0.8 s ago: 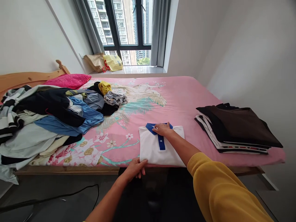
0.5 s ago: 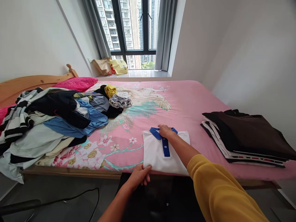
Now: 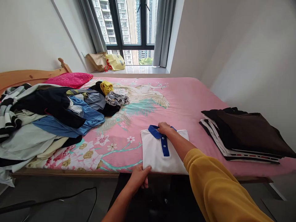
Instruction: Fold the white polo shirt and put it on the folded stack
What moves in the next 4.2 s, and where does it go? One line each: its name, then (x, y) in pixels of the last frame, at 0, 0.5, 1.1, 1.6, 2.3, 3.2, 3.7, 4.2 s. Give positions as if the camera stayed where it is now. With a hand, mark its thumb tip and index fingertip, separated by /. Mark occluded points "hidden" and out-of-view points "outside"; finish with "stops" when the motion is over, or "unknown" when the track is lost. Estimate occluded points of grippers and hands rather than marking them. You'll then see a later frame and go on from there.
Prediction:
white polo shirt with blue collar: (165, 152) (165, 152) (167, 151) (166, 150) (168, 163) (197, 154) (277, 114) (257, 120)
left hand: (151, 165)/(150, 170) (149, 166)/(148, 170) (150, 171)/(145, 157) unknown
right hand: (158, 129)/(158, 127) (159, 126)/(159, 123) (189, 160)/(190, 151) (185, 157)/(186, 156) (187, 159)/(185, 157) (229, 152)/(215, 139) outside (285, 121)/(274, 119)

